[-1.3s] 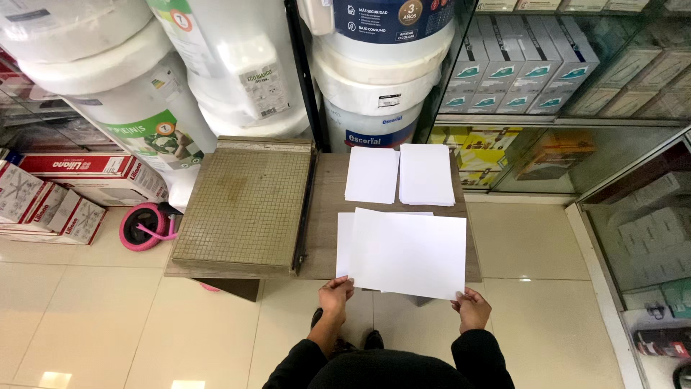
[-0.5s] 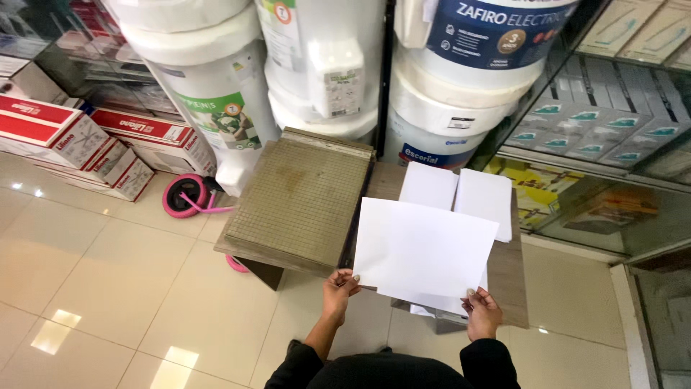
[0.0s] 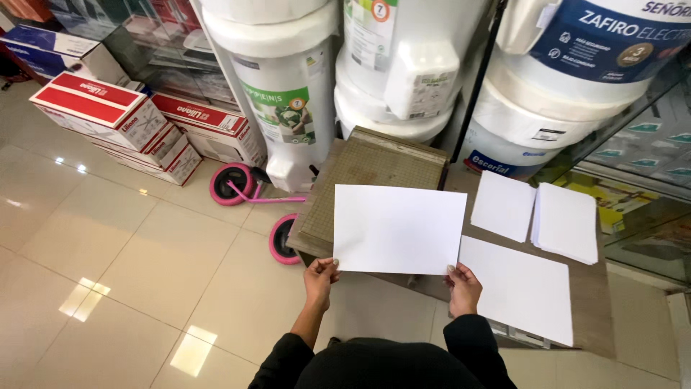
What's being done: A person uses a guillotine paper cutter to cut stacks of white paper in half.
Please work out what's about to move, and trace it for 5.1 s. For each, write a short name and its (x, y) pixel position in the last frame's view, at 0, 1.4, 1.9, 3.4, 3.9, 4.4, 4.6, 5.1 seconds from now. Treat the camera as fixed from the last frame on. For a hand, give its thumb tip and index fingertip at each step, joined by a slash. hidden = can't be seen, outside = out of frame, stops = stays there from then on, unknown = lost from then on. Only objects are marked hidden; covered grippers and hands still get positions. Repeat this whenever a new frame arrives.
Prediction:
white paper sheet: (397, 230) (403, 163) (425, 175) (450, 184) (450, 185) (451, 173) (452, 175) (441, 175)
left hand: (338, 260)/(336, 259) (360, 174)/(358, 170) (358, 169)/(358, 163) (404, 180)/(408, 166) (405, 179)/(408, 165) (408, 175)/(411, 157) (408, 175)/(410, 158) (413, 182)/(415, 164)
right hand: (449, 268)/(454, 263) (389, 205)/(392, 193) (387, 197)/(398, 183) (478, 222)/(484, 226) (478, 225)/(483, 230) (502, 192)/(510, 201) (516, 137)/(523, 142) outside

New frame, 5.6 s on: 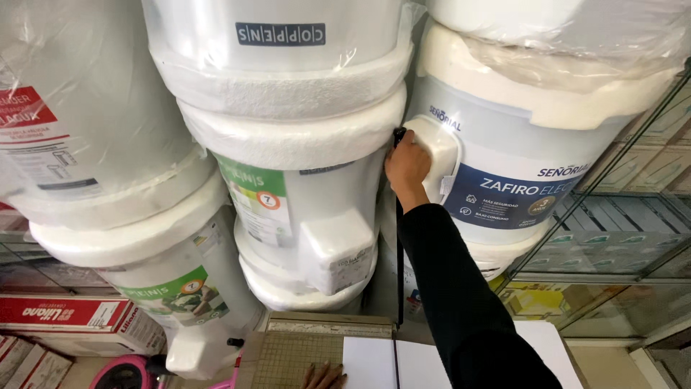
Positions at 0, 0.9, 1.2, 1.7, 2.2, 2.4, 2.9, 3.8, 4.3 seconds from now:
white paper sheet: (391, 365) (384, 384) (391, 385) outside (371, 387) (371, 387) (368, 388) (371, 381) outside
black paper cutter blade arm: (399, 232) (422, 336) outside outside outside outside (412, 313) (396, 221) (399, 233)
white half sheet of paper: hidden hidden hidden hidden outside outside outside outside (441, 384)
left hand: (345, 379)/(348, 370) outside/(351, 371) outside/(349, 371) outside/(349, 373) outside/(349, 373) outside/(347, 373) outside/(346, 372) outside/(348, 367) outside/(353, 375)
right hand: (395, 149)/(406, 141) (413, 343)/(454, 326) outside outside outside outside (412, 287)/(424, 282) (383, 203)/(402, 183) (401, 377)/(411, 374)

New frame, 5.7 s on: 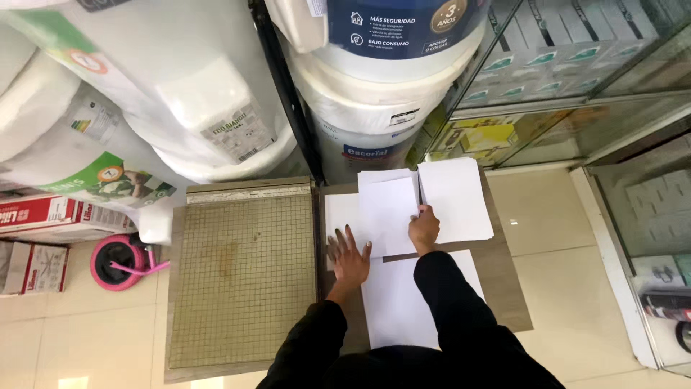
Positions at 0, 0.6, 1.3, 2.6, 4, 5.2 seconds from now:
white paper sheet: (343, 221) (377, 215) (392, 205) (394, 201) (397, 209) (397, 209)
white paper sheet: (405, 305) (405, 305) (405, 305) (405, 305) (405, 305) (438, 311)
white half sheet of paper: (389, 216) (397, 205) (397, 201) (396, 198) (397, 209) (397, 209)
left hand: (370, 241)/(346, 224) (378, 209)/(357, 203) (372, 165)/(363, 161) (391, 153)/(382, 164) (365, 222)/(341, 202) (401, 363)/(373, 318)
right hand: (414, 216)/(420, 208) (400, 229)/(409, 208) (401, 252)/(402, 213) (397, 236)/(402, 206) (448, 248)/(450, 238) (485, 330)/(491, 308)

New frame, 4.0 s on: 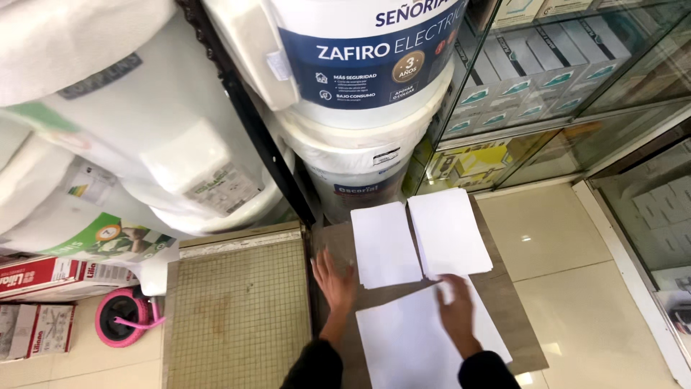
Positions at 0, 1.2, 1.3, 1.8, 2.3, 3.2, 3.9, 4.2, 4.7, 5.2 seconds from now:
white paper sheet: (421, 337) (432, 349) (433, 350) (433, 344) (433, 344) (442, 330) (424, 322) (375, 319) (244, 330) (217, 316)
left hand: (351, 264)/(325, 246) outside/(365, 369) outside/(369, 366) outside/(372, 362) outside/(384, 371) outside/(375, 366) outside/(351, 384) (309, 388)/(307, 378) outside/(188, 384) (155, 372)/(158, 367)
right hand: (438, 286)/(439, 275) (488, 374)/(494, 347) (488, 377)/(492, 349) (480, 362)/(497, 346) (493, 365)/(499, 355) (504, 363)/(502, 357) (492, 350)/(493, 341) (451, 342)/(452, 332) (320, 357)/(323, 341) (312, 366)/(317, 353)

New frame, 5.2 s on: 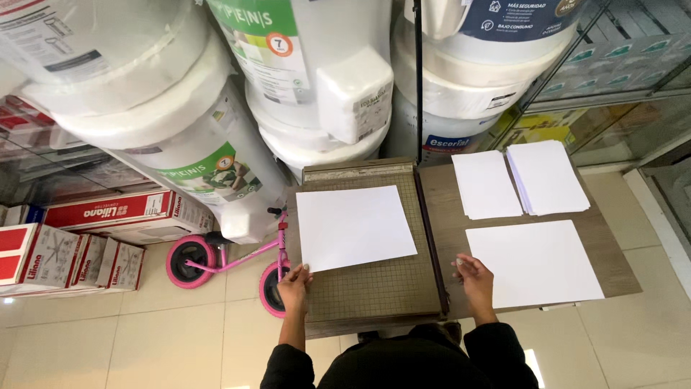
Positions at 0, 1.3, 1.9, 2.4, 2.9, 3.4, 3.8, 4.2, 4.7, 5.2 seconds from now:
white paper sheet: (354, 227) (402, 212) (411, 212) (413, 212) (428, 210) (422, 208) stops
left hand: (308, 264)/(304, 264) (339, 254)/(329, 241) (355, 252)/(348, 243) (370, 243)/(367, 227) (380, 240)/(376, 225) (384, 240)/(377, 224) (378, 238)/(374, 223) stops
right hand: (457, 262)/(457, 255) (377, 256)/(384, 234) (384, 256)/(393, 238) (461, 231)/(458, 242) (464, 237)/(469, 238) (462, 236)/(489, 234) (386, 256)/(386, 235) stops

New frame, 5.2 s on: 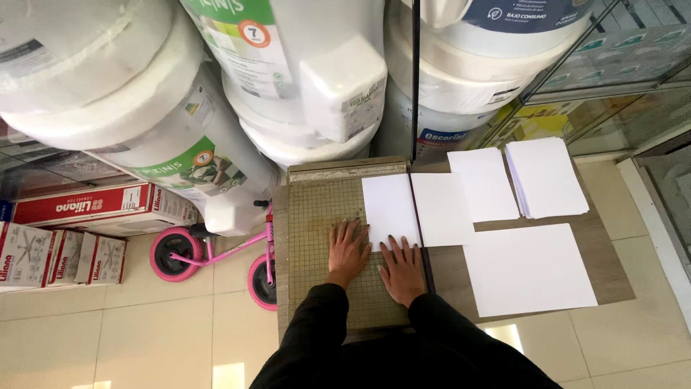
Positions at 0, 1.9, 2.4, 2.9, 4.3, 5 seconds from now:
white paper sheet: (417, 211) hidden hidden (414, 214) (394, 216) (392, 214)
black paper cutter blade arm: (416, 76) (413, 57) (407, 63) (441, 97) (447, 263) (438, 138)
right hand: (380, 266)/(380, 243) outside outside (461, 23)/(479, 15) (469, 365)/(469, 353) (450, 104)/(474, 79)

